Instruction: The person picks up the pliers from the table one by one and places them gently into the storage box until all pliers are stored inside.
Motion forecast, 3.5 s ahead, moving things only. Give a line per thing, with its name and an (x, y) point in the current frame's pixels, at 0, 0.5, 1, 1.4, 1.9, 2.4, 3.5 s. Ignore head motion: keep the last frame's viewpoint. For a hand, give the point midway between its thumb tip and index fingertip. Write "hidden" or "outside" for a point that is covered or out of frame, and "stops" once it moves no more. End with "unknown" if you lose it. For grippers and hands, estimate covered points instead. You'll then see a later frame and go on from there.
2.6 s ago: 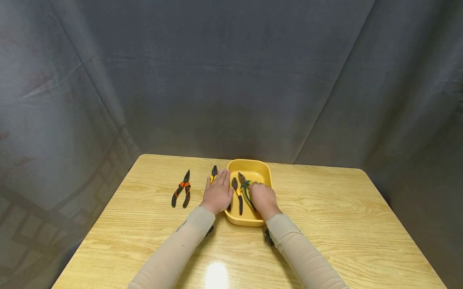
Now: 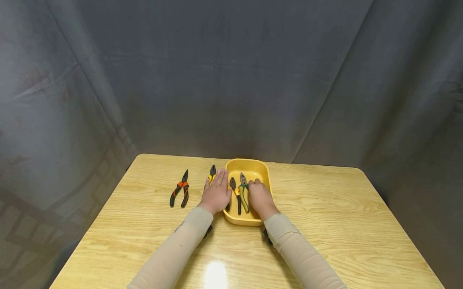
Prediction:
right hand: (255, 191) (252, 191) (251, 188) (253, 186) (256, 182) (259, 181) (265, 184)

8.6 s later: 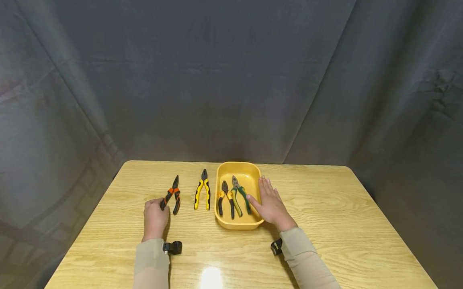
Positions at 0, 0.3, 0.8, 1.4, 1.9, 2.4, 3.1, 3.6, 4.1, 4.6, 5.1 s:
orange and black long-nose pliers: (173, 193) (173, 193) (174, 193) (176, 193) (177, 194) (177, 195) (178, 194) (178, 194) (179, 192) (180, 188) (186, 188)
left hand: (164, 205) (164, 205) (166, 203) (172, 203) (175, 203) (175, 203) (174, 203) (174, 202) (175, 202) (176, 198) (181, 198)

